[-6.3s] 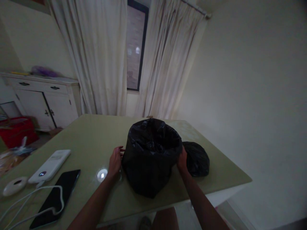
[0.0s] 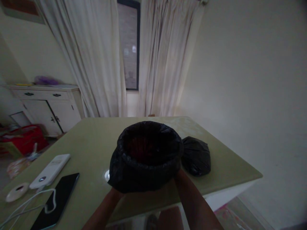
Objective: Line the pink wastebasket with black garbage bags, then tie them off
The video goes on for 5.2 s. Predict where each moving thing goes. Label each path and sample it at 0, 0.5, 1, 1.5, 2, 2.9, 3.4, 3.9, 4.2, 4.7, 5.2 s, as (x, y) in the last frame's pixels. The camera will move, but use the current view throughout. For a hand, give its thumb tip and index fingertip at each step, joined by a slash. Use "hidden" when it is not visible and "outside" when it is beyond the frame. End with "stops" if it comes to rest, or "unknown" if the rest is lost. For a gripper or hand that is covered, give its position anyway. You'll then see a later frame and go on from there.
black garbage bag: (146, 157) (145, 158) (149, 160) (143, 151) (108, 129) (91, 137) (82, 149) stops
black garbage bag: (196, 156) (196, 156) (196, 156) (196, 156) (196, 156) (196, 156) (195, 155) (178, 160) (128, 176) (134, 173) (126, 180)
pink plastic wastebasket: (144, 153) (144, 153) (144, 153) (144, 153) (144, 153) (144, 153) (146, 156) (144, 178) stops

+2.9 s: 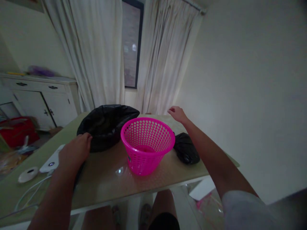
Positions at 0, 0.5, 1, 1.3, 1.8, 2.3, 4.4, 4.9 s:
black garbage bag: (105, 126) (111, 129) stops
black garbage bag: (186, 148) (189, 146) (178, 141) (159, 133) (155, 140) (157, 137) (143, 140) (147, 139)
pink plastic wastebasket: (147, 146) (149, 145) (149, 159) stops
left hand: (92, 135)/(92, 140) (147, 151)/(145, 155) (142, 139)/(145, 138) (146, 119)/(142, 121) (143, 132)/(144, 126) (144, 127)/(141, 125) (122, 123)/(121, 126) (130, 134)/(129, 135)
right hand: (168, 111)/(168, 112) (192, 141)/(187, 137) unknown

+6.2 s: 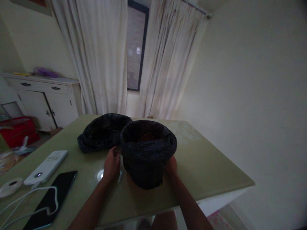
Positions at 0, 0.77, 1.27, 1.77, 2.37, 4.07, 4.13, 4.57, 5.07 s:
black garbage bag: (148, 153) (148, 152) (148, 152) (148, 152) (148, 152) (152, 152) (153, 153) (153, 149) (148, 144)
left hand: (119, 154)/(117, 147) (125, 161)/(130, 151) (124, 161)/(129, 155) (124, 160)/(129, 155) (124, 160)/(129, 153) (136, 168)/(132, 170) (138, 169)/(131, 174) (143, 164)/(136, 170) (145, 157)/(139, 163)
right hand: (164, 157)/(163, 155) (165, 157)/(163, 155) (165, 158)/(163, 155) (165, 158)/(163, 155) (165, 157)/(163, 155) (177, 137)/(176, 134) (180, 132)/(180, 129) (163, 130)/(160, 127) (151, 123)/(151, 118)

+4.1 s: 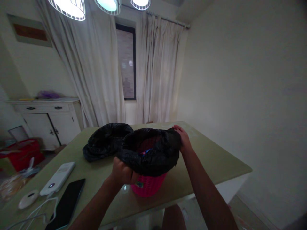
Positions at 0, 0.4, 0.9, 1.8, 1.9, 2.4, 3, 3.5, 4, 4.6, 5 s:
black garbage bag: (150, 151) (149, 147) (144, 143) (149, 137) (150, 138) (150, 139) (146, 136) (152, 140) (152, 138) (150, 143) (149, 142)
left hand: (137, 166)/(133, 171) (142, 161)/(137, 168) (143, 155)/(139, 162) (116, 144)/(116, 144) (118, 149)/(120, 149) (120, 134)/(119, 131) (128, 126)/(129, 124) (130, 129)/(133, 129) (134, 121)/(132, 126) (149, 129)/(146, 129) (145, 125)/(146, 131)
right hand: (172, 130)/(172, 127) (155, 130)/(153, 128) (143, 125)/(143, 121) (189, 119)/(193, 115) (191, 120)/(195, 117) (195, 127)/(198, 124) (149, 141)/(151, 120) (135, 146)/(136, 139) (175, 121)/(173, 107) (140, 136)/(141, 134) (142, 126)/(143, 133)

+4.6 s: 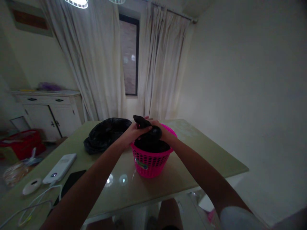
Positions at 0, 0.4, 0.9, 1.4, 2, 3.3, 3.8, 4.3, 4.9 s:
black garbage bag: (106, 135) (106, 135) (106, 135) (106, 135) (106, 135) (113, 137) (105, 107) (149, 121) (150, 130)
black garbage bag: (152, 139) (149, 137) (147, 138) (147, 139) (150, 139) (184, 124) (183, 150) (179, 152) (179, 152)
left hand: (151, 125)/(148, 124) (147, 121)/(148, 127) (147, 123)/(150, 122) (145, 123)/(146, 126) (123, 135)/(124, 139) (109, 137)/(111, 141) (71, 98)/(87, 94) (121, 133)/(127, 122) (121, 137)/(126, 126)
right hand: (142, 131)/(143, 130) (144, 122)/(145, 129) (144, 125)/(145, 130) (146, 128)/(146, 129) (172, 127)/(171, 130) (196, 125)/(196, 125) (183, 143)/(189, 135) (175, 128)/(176, 118) (170, 143)/(167, 142)

